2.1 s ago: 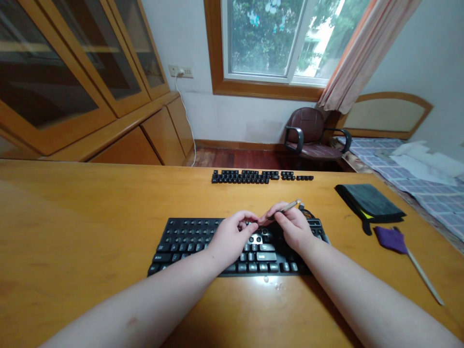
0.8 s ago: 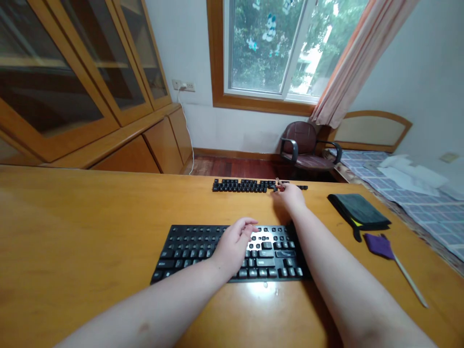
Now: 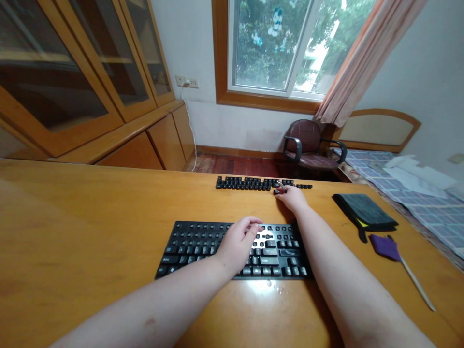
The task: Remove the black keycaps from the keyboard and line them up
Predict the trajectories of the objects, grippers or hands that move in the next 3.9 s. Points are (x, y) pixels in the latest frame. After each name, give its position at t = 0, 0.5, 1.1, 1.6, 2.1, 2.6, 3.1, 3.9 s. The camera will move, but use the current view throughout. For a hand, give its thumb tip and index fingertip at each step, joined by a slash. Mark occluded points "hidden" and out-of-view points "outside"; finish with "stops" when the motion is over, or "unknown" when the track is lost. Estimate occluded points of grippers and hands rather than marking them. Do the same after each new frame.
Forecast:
wire keycap puller: (281, 188) (280, 187) (281, 185) (280, 184) (281, 184) (280, 197) (278, 219) (265, 228)
left hand: (257, 225)/(262, 225) (258, 226)/(263, 226) (258, 227)/(263, 227) (258, 227)/(263, 227) (259, 228)/(264, 227) (269, 251)/(270, 232) (268, 252)/(260, 237) (267, 250)/(259, 236)

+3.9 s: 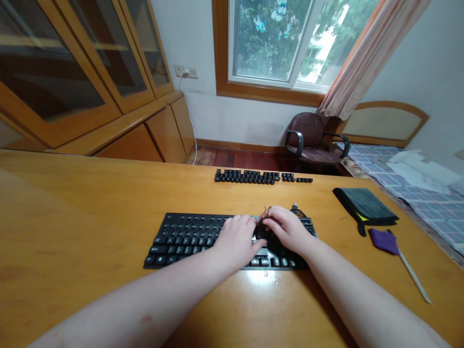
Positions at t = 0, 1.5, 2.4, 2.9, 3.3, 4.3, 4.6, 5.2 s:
wire keycap puller: (262, 220) (265, 222) (272, 216) (276, 210) (281, 203) (291, 178) (286, 180) (285, 178)
black keycap: hidden hidden hidden (259, 226) (260, 222) (283, 182) (279, 184) (278, 182)
left hand: (264, 242)/(256, 228) (265, 241)/(263, 233) (265, 236)/(265, 230) (263, 234)/(264, 224) (260, 230)/(265, 215) (262, 230)/(261, 217) stops
right hand: (264, 220)/(263, 226) (267, 225)/(263, 230) (275, 215)/(270, 220) (278, 210)/(275, 211) (287, 199)/(283, 200) (286, 182)/(286, 182) (282, 185)/(282, 185) (281, 181)/(279, 182)

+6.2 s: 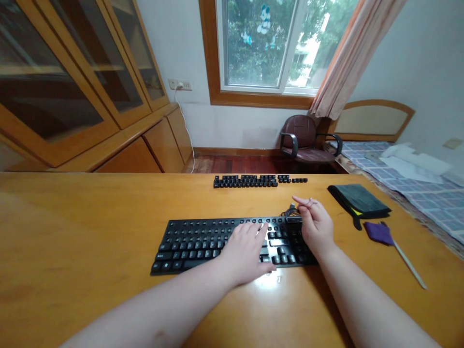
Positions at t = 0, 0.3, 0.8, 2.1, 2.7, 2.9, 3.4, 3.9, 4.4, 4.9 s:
wire keycap puller: (306, 204) (289, 210) (276, 211) (286, 208) (291, 206) (303, 201) (281, 217) (292, 185) (288, 187) (289, 189)
black keyboard: (238, 244) (238, 244) (241, 235) stops
black keycap: hidden hidden hidden (274, 222) (277, 225) (273, 220) (273, 221) (288, 187) (284, 186) (284, 187)
left hand: (274, 269)/(270, 226) (270, 260)/(267, 221) (275, 232)/(269, 226) (277, 230)/(275, 221) (273, 230)/(274, 219) (272, 227)/(270, 218) (270, 225)/(268, 217) (273, 227)/(271, 216) (272, 226)/(271, 217) (270, 223)/(271, 216)
right hand: (302, 205)/(293, 198) (287, 210)/(281, 213) (275, 214)/(275, 219) (285, 209)/(280, 213) (292, 202)/(287, 208) (302, 205)/(296, 204) (276, 222)/(272, 216) (287, 187)/(287, 185) (285, 187)/(284, 185) (286, 191)/(283, 190)

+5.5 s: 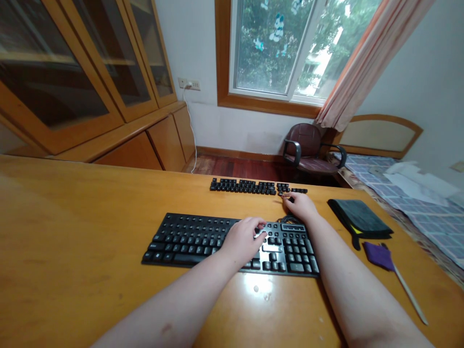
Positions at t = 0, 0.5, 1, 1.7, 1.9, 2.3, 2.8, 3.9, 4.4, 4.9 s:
wire keycap puller: (286, 198) (287, 198) (287, 197) (286, 196) (294, 186) (278, 211) (270, 223) (272, 231) stops
black keyboard: (233, 244) (233, 244) (233, 244) (233, 244) (233, 244) (223, 244) (223, 244) (226, 244) stops
left hand: (263, 234)/(266, 227) (263, 234)/(265, 227) (263, 234)/(266, 227) (265, 237)/(267, 228) (271, 244)/(265, 230) (271, 245)/(258, 233) (270, 250)/(264, 235) (269, 247)/(268, 239) stops
right hand: (285, 199)/(283, 197) (284, 198)/(284, 196) (283, 198)/(282, 192) (284, 197)/(283, 192) (291, 190)/(288, 189) (274, 209)/(273, 209) (270, 229)/(267, 229) (276, 234)/(267, 238) (273, 234)/(267, 237) (271, 234)/(266, 238)

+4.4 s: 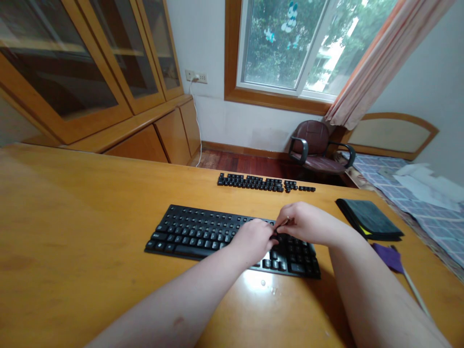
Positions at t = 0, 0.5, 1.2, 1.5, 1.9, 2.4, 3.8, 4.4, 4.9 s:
wire keycap puller: (280, 225) (279, 226) (281, 229) (289, 223) (292, 212) (303, 197) (300, 193) stops
black keycap: hidden hidden hidden (276, 234) (279, 228) (291, 199) (294, 195) (293, 192) (292, 191)
left hand: (277, 243)/(273, 237) (276, 243)/(274, 234) (277, 244)/(274, 234) (277, 240)/(275, 233) (279, 238)/(280, 227) (273, 228)/(274, 216) (271, 229)/(276, 220) stops
right hand: (282, 230)/(276, 233) (280, 231)/(275, 234) (284, 232)/(275, 236) (289, 228)/(282, 230) (290, 219)/(288, 220) (297, 192)/(296, 197) (297, 194)/(296, 194) stops

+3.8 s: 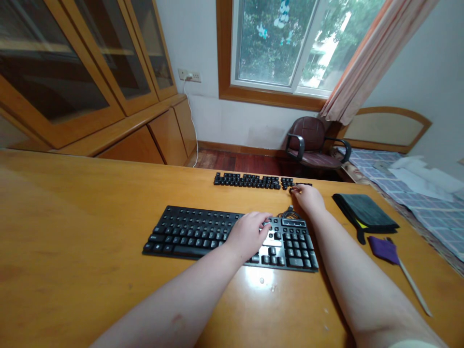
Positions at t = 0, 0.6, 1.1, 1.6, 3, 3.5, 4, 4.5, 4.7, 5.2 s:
wire keycap puller: (297, 189) (298, 188) (298, 188) (298, 189) (280, 225) (283, 226) (283, 234) (289, 220) (290, 219) (291, 214)
left hand: (269, 226)/(273, 218) (268, 226)/(273, 218) (268, 226)/(273, 219) (270, 229)/(274, 222) (280, 244)/(272, 234) (277, 245)/(274, 238) (275, 242)/(273, 238) (278, 240)/(278, 233) stops
right hand: (294, 191)/(293, 190) (295, 190)/(294, 187) (293, 188)/(293, 188) (294, 189)/(293, 187) (275, 232)/(279, 233) (280, 230)/(278, 235) (277, 240)/(273, 242) (284, 227)/(279, 230) (286, 223)/(281, 226) (287, 216)/(286, 222)

